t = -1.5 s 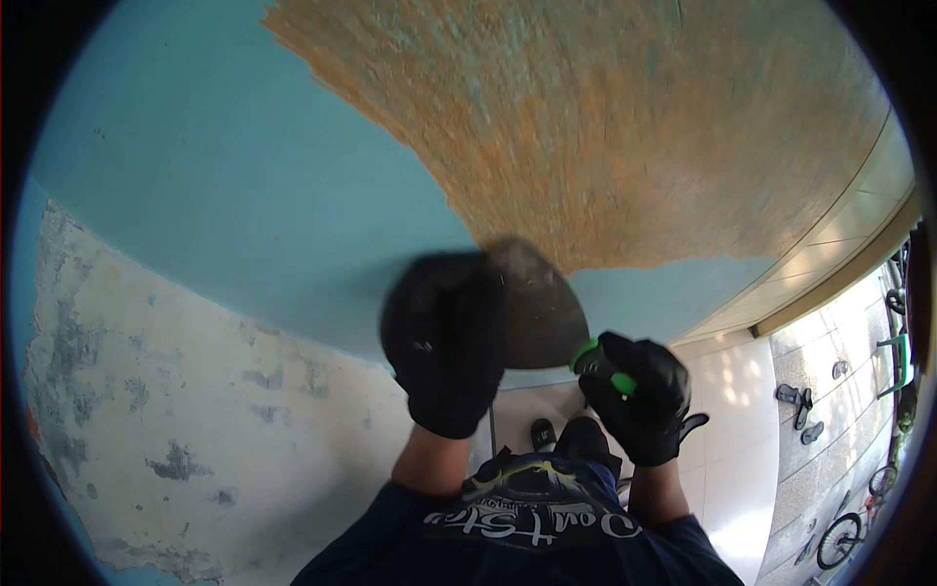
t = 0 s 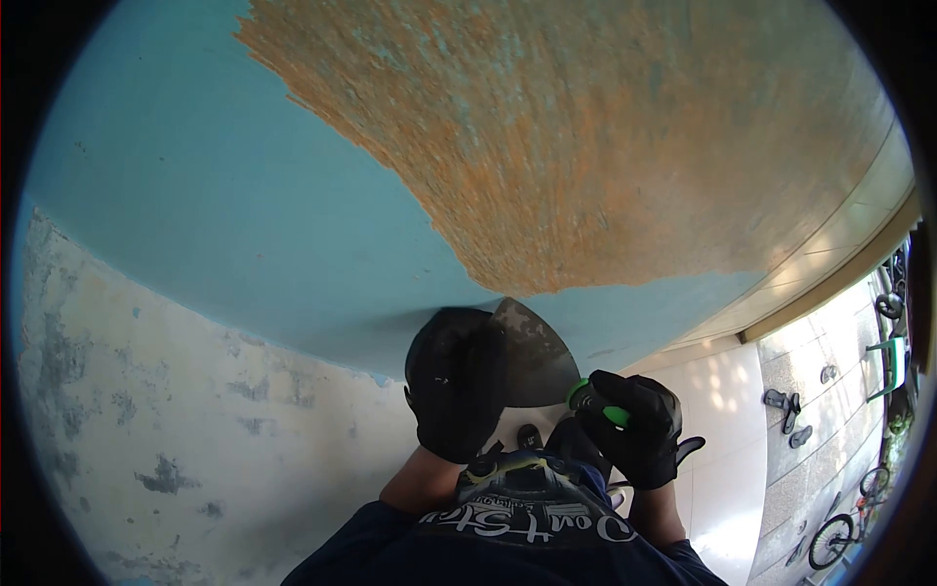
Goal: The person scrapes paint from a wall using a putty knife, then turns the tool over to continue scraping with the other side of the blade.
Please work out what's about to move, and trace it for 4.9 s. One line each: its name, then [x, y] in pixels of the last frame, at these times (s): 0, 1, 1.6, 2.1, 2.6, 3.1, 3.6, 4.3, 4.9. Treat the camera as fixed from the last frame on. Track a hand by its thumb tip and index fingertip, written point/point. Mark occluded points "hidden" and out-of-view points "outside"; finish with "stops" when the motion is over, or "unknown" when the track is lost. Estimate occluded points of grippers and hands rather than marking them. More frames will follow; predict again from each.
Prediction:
putty knife with green and black handle: [548, 372] [553, 389] [547, 372] [549, 383] [550, 373] [539, 402] [563, 384] [559, 357] [563, 375]
left hand: [493, 331]/[492, 332] [489, 349]/[486, 344] [486, 332]/[485, 329] [489, 344]/[484, 336] [486, 335]/[488, 329] [465, 379]/[465, 367] [508, 360]/[513, 349] [487, 328]/[488, 318] [501, 353]/[503, 346]
right hand: [581, 413]/[598, 377] [589, 434]/[607, 394] [584, 414]/[601, 378] [582, 428]/[600, 393] [586, 414]/[602, 376] [588, 444]/[605, 402] [613, 431]/[629, 393] [609, 406]/[626, 369] [612, 424]/[628, 382]

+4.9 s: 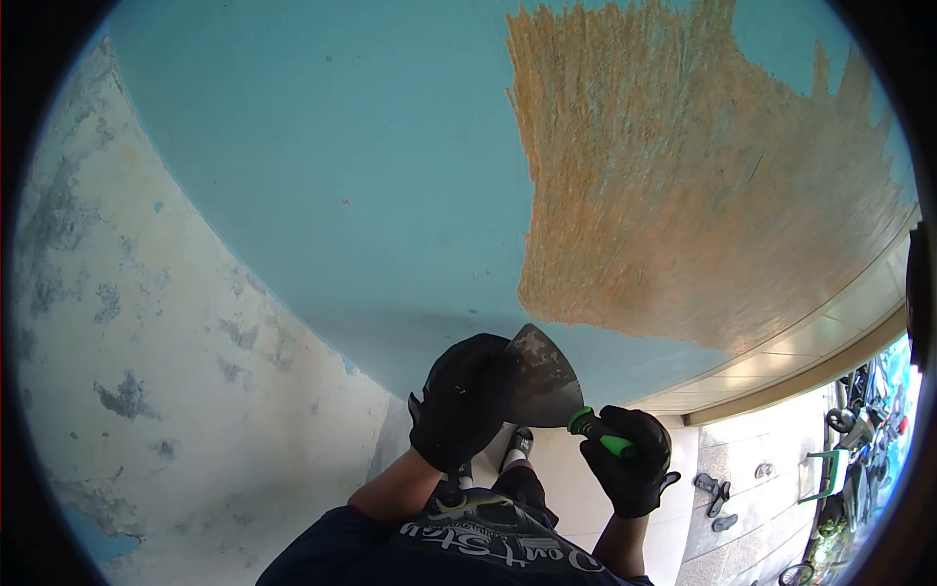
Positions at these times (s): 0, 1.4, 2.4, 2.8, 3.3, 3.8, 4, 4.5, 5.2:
putty knife with green and black handle: [555, 397] [552, 376] [549, 373] [552, 388] [551, 392] [555, 385] [549, 386] [549, 384] [527, 428]
left hand: [510, 364]/[512, 359] [500, 338]/[501, 334] [496, 331]/[493, 325] [508, 348]/[504, 345] [507, 353]/[509, 354] [505, 347]/[508, 343] [501, 344]/[501, 337] [505, 347]/[503, 339] [481, 383]/[479, 385]
right hand: [582, 452]/[605, 417] [580, 436]/[605, 403] [576, 431]/[600, 399] [574, 440]/[597, 412] [577, 440]/[597, 417] [589, 420]/[606, 409] [580, 423]/[595, 410] [578, 422]/[594, 409] [545, 485]/[553, 444]

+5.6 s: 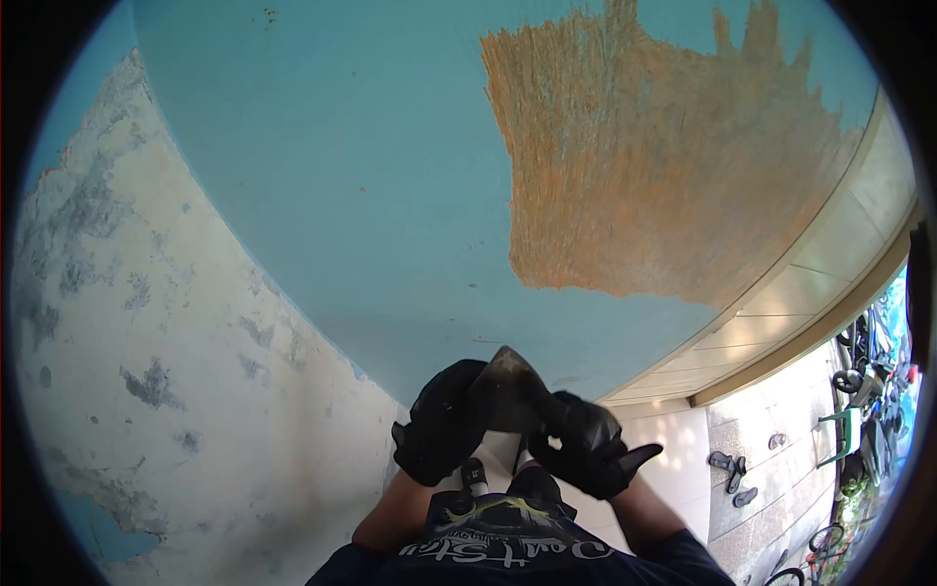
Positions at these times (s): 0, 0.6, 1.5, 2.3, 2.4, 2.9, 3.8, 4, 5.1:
putty knife with green and black handle: [512, 403] [543, 354] [542, 365] [536, 350] [537, 349] [533, 351] [539, 345] [542, 340] [539, 347]
left hand: [489, 381]/[490, 373] [517, 321]/[524, 328] [512, 331]/[513, 335] [510, 322]/[509, 321] [510, 323]/[508, 319] [500, 323]/[500, 320] [509, 318]/[507, 315] [501, 313]/[504, 314] [506, 321]/[507, 319]
right hand: [535, 437]/[528, 374] [582, 371]/[551, 319] [577, 380]/[547, 318] [563, 367]/[537, 306] [561, 367]/[536, 307] [558, 374]/[537, 310] [565, 367]/[537, 301] stops

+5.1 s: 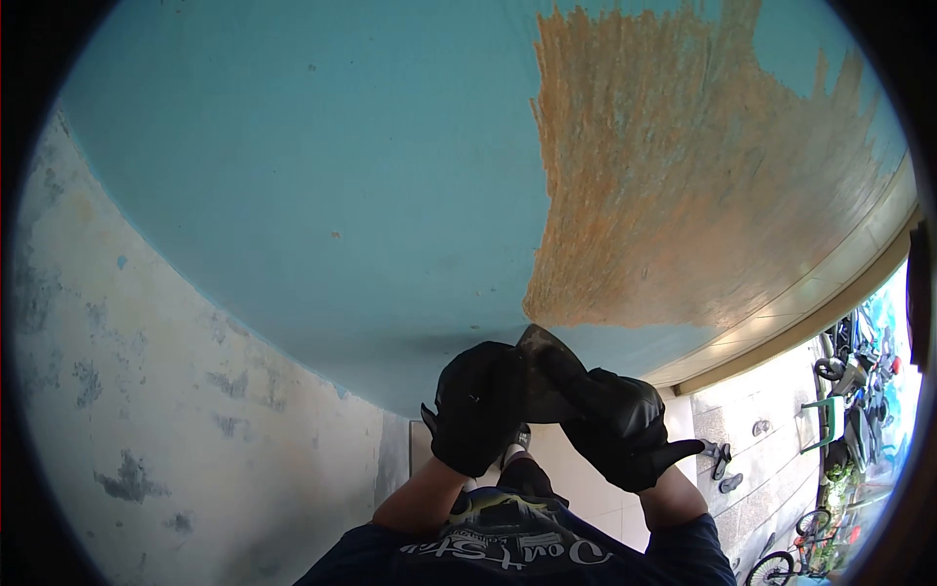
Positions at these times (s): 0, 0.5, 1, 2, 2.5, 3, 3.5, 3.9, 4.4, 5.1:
putty knife with green and black handle: [548, 391] [537, 398] [546, 396] [541, 405] [545, 393] [549, 377] [546, 396] [540, 378] [550, 399] [545, 352]
left hand: [510, 362]/[511, 358] [482, 366]/[486, 363] [510, 362]/[513, 368] [495, 370]/[500, 371] [501, 359]/[508, 368] [497, 345]/[501, 341] [502, 360]/[507, 367] [490, 342]/[493, 343] [522, 379]/[516, 367] [502, 323]/[497, 318]
right hand: [575, 410]/[552, 348] [572, 411]/[543, 350] [569, 412]/[560, 350] [567, 422]/[547, 360] [575, 414]/[558, 349] [576, 399]/[557, 329] [576, 417]/[556, 347] [566, 394]/[545, 327] [576, 424]/[555, 350] [569, 373]/[547, 299]

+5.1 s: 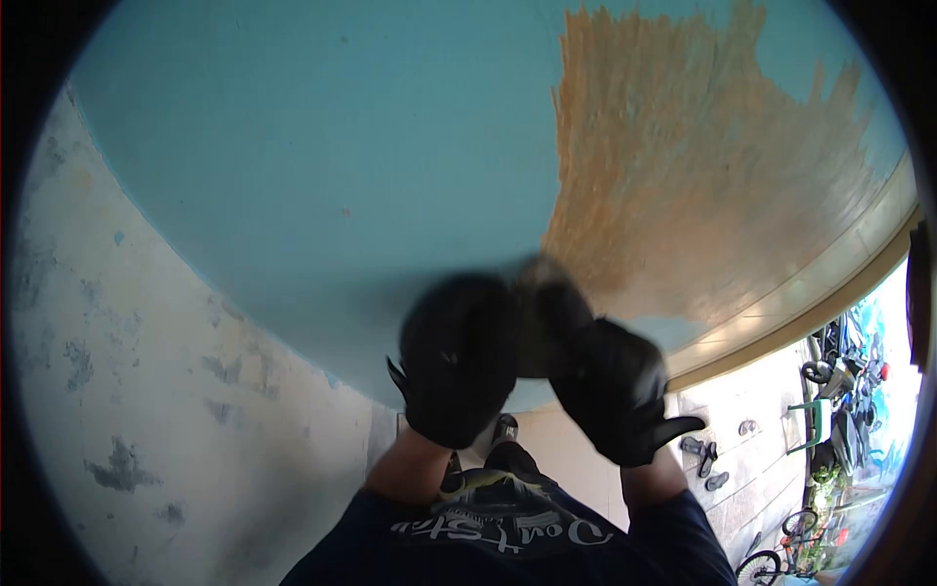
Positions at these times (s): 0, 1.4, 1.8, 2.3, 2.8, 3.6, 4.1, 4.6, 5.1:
putty knife with green and black handle: [546, 337] [539, 379] [541, 363] [541, 379] [540, 378] [567, 426] [553, 394] stops
left hand: [504, 307]/[500, 302] [505, 346]/[498, 339] [502, 334]/[498, 331] [503, 346]/[503, 345] [503, 343]/[498, 340] [526, 410]/[526, 398] [508, 359]/[504, 350] stops
right hand: [568, 359]/[550, 284] [559, 400]/[543, 331] [559, 386]/[546, 317] [559, 395]/[543, 332] [557, 395]/[542, 335] [604, 459]/[613, 423] [589, 444]/[602, 407] [582, 441]/[595, 403] [588, 436]/[599, 399]

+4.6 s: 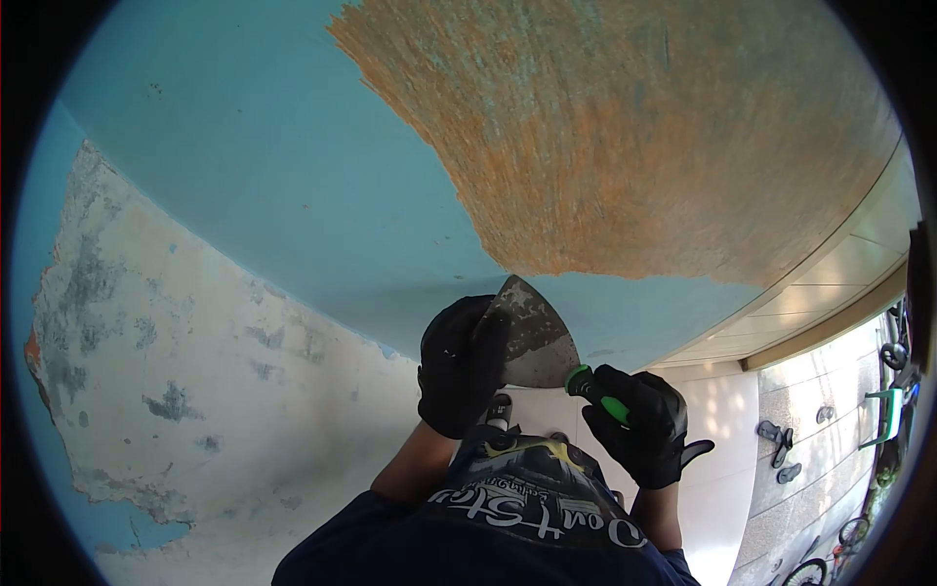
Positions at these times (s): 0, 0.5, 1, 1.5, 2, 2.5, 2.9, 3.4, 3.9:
putty knife with green and black handle: [548, 355] [549, 352] [512, 314] [549, 363] [546, 348] [489, 310] [547, 358] [540, 347] [486, 309]
left hand: [500, 319]/[501, 313] [499, 317]/[498, 313] [439, 274]/[439, 266] [497, 328]/[498, 322] [493, 308]/[497, 313] [395, 261]/[398, 251] [487, 316]/[492, 317] [479, 304]/[484, 303] [386, 255]/[394, 250]
right hand: [591, 415]/[602, 373] [595, 409]/[605, 369] [566, 375]/[580, 332] [589, 415]/[600, 377] [587, 400]/[598, 361] [545, 379]/[559, 325] [585, 413]/[595, 373] [576, 400]/[589, 363] [542, 379]/[557, 325]

